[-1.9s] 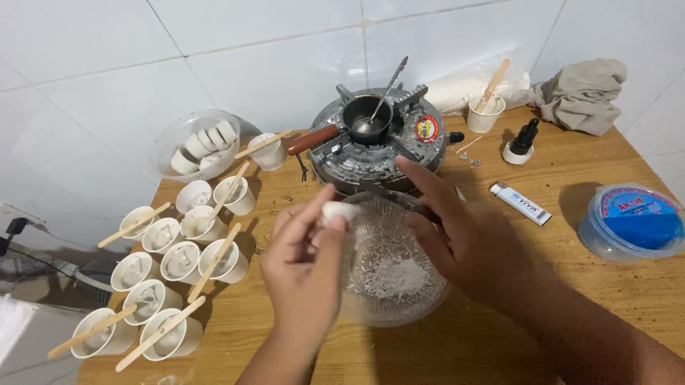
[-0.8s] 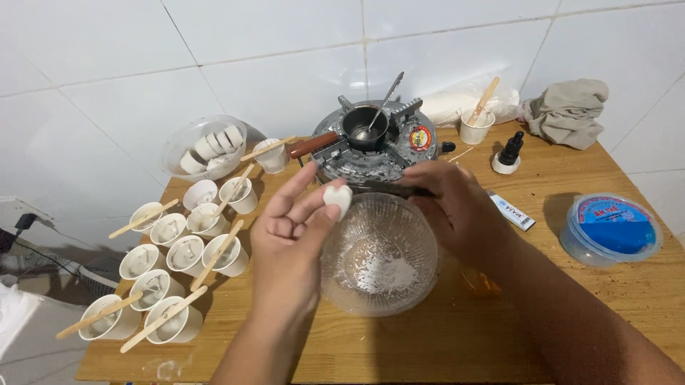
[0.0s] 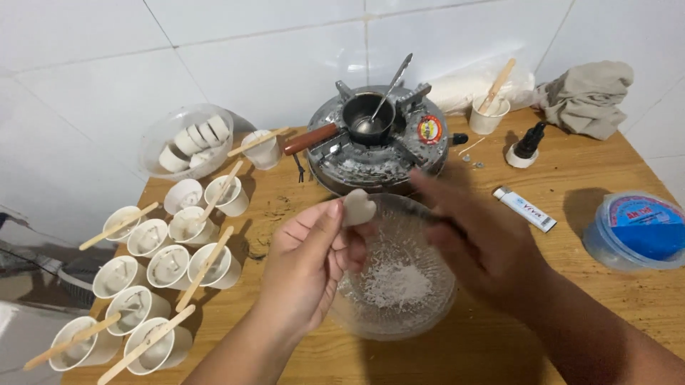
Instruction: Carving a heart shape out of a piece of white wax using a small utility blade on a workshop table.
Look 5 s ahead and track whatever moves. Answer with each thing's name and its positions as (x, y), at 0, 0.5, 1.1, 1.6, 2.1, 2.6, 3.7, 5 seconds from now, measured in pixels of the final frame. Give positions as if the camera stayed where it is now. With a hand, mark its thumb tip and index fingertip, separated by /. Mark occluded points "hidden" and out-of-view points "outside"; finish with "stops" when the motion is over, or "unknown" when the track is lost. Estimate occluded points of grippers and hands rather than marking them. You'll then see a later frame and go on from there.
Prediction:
white wax heart: (358, 207) (365, 217) (372, 226) (376, 231) (377, 235) (376, 233) (372, 233) (358, 223)
small dark utility blade: (430, 215) (399, 220) (380, 233) (387, 230) (390, 228) (387, 235) (413, 199) (375, 234)
left hand: (337, 207)/(369, 202) (364, 234)/(375, 209) (377, 248)/(374, 234) (382, 248)/(371, 227) (384, 251)/(371, 234) (383, 249)/(375, 235) (376, 238)/(383, 244) (339, 223)/(369, 208)
right hand: (434, 230)/(420, 178) (422, 239)/(407, 181) (413, 248)/(389, 205) (414, 252)/(391, 206) (415, 252)/(388, 210) (412, 258)/(389, 210) (437, 227)/(422, 173) (410, 252)/(377, 212)

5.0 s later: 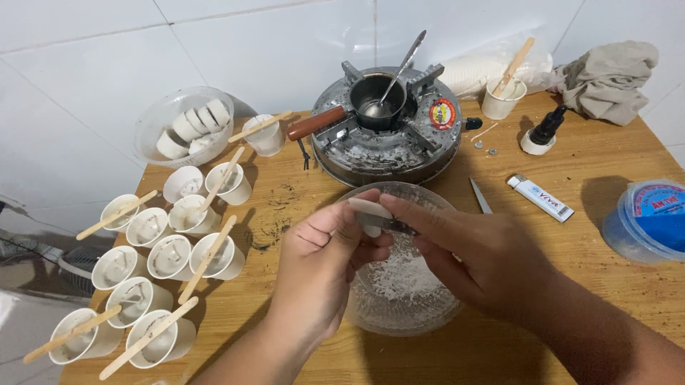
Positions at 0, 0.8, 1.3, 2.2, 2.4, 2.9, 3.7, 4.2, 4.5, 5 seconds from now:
white wax heart: (370, 213) (372, 215) (374, 216) (376, 226) (366, 214) (376, 214) (379, 218) (378, 217) (382, 220) (387, 237)
small dark utility blade: (387, 225) (386, 230) (387, 222) (412, 200) (405, 221) (385, 243) (389, 234) (386, 242) (390, 234) (400, 226)
left hand: (352, 213)/(381, 198) (360, 214)/(369, 193) (365, 216)/(370, 196) (363, 216)/(372, 186) (361, 209)/(369, 189) (366, 218)/(379, 191) (368, 226)/(385, 199) (367, 219)/(382, 192) (367, 228)/(385, 198) (374, 234)/(393, 210)
right hand: (424, 244)/(391, 202) (420, 248)/(394, 201) (425, 241)/(394, 200) (438, 225)/(411, 179) (432, 239)/(405, 187) (419, 256)/(388, 212) (421, 249)/(394, 199) (418, 256)/(393, 201) (421, 251)/(398, 193) (427, 244)/(407, 182)

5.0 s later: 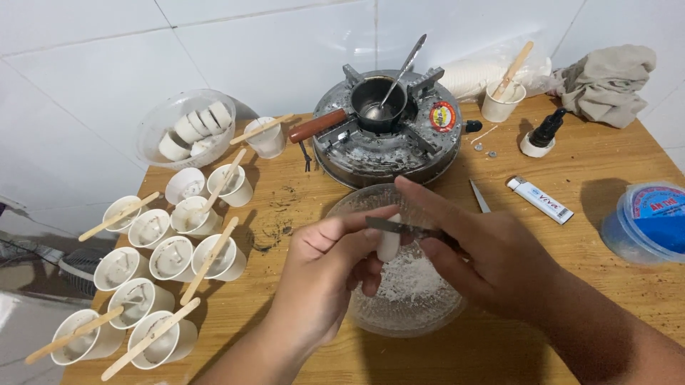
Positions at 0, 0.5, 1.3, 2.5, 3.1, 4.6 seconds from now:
small dark utility blade: (401, 228) (392, 247) (397, 235) (407, 223) (402, 235) (421, 214)
right hand: (429, 246)/(409, 184) (425, 259)/(403, 194) (426, 247)/(411, 185) (435, 240)/(417, 178) (431, 246)/(409, 188) (442, 229)/(423, 169)

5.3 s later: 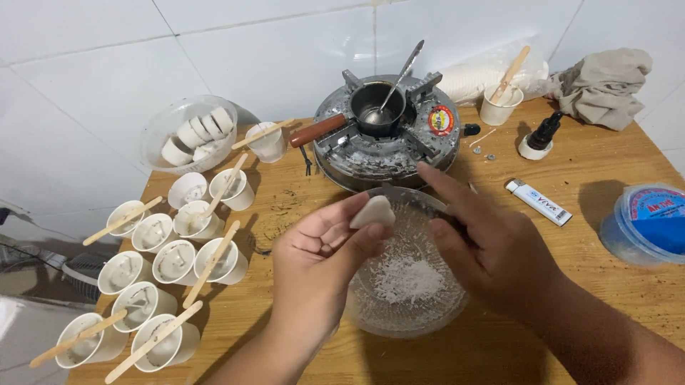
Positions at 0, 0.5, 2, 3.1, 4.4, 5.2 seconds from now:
white wax heart: (374, 214) (393, 216) (395, 227) (399, 233) (393, 230) (375, 209)
small dark utility blade: (426, 206) (397, 231) (396, 233) (402, 218) (399, 228) (421, 200)
left hand: (381, 232)/(369, 197) (373, 233)/(384, 211) (390, 241)/(396, 205) (395, 247)/(400, 212) (392, 245)/(395, 205) (365, 226)/(365, 190)
right hand: (437, 225)/(426, 170) (426, 248)/(405, 190) (430, 247)/(401, 203) (438, 239)/(405, 200) (430, 245)/(403, 199) (446, 226)/(431, 168)

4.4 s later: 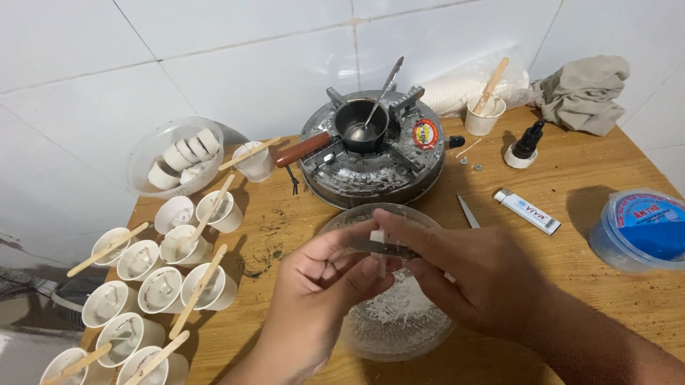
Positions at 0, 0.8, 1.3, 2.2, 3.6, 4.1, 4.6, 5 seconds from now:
white wax heart: (378, 249) (359, 228) (347, 229) (358, 235) (359, 249) (368, 260) (345, 230) (350, 237)
small dark utility blade: (383, 248) (405, 218) (375, 257) (381, 256) (386, 251) (395, 233) (403, 215) (372, 254)
left hand: (377, 266)/(380, 224) (349, 247)/(349, 209) (337, 240)/(335, 206) (345, 241)/(352, 214) (351, 246)/(359, 219) (357, 252)/(362, 228) (349, 239)/(342, 211) (361, 255)/(346, 239)
right hand: (416, 264)/(385, 218) (431, 244)/(414, 185) (408, 272)/(388, 216) (412, 270)/(393, 208) (416, 264)/(393, 206) (426, 249)/(406, 189) (429, 240)/(414, 180) (402, 272)/(386, 223)

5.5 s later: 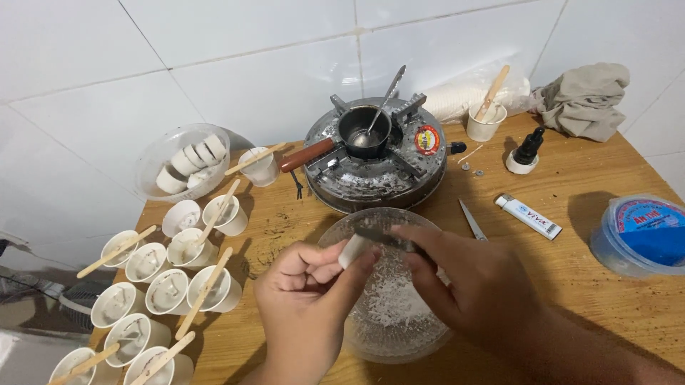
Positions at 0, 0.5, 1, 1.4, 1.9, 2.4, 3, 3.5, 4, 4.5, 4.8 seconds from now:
white wax heart: (354, 249) (351, 242) (346, 243) (347, 245) (340, 239) (348, 246) (352, 246) (355, 243) (354, 245) (353, 245) (375, 272)
small dark utility blade: (384, 237) (372, 259) (376, 251) (394, 220) (383, 242) (383, 240) (395, 218) (392, 225) (396, 227) (399, 205) (399, 212)
left hand: (370, 262)/(351, 257) (361, 258)/(344, 252) (352, 255)/(339, 247) (353, 254)/(340, 252) (349, 250)/(331, 244) (354, 254)/(340, 247) (352, 257)/(342, 248) (352, 250)/(345, 247) (356, 251)/(344, 250) (357, 251)/(344, 244) (372, 276)/(361, 257)
right hand: (413, 259)/(397, 231) (402, 275)/(384, 244) (407, 269)/(390, 237) (420, 246)/(406, 217) (413, 262)/(393, 232) (412, 260)/(395, 230) (422, 244)/(408, 215) (413, 253)/(397, 222) (411, 251)/(393, 222) (415, 236)/(399, 235) (417, 246)/(384, 231)

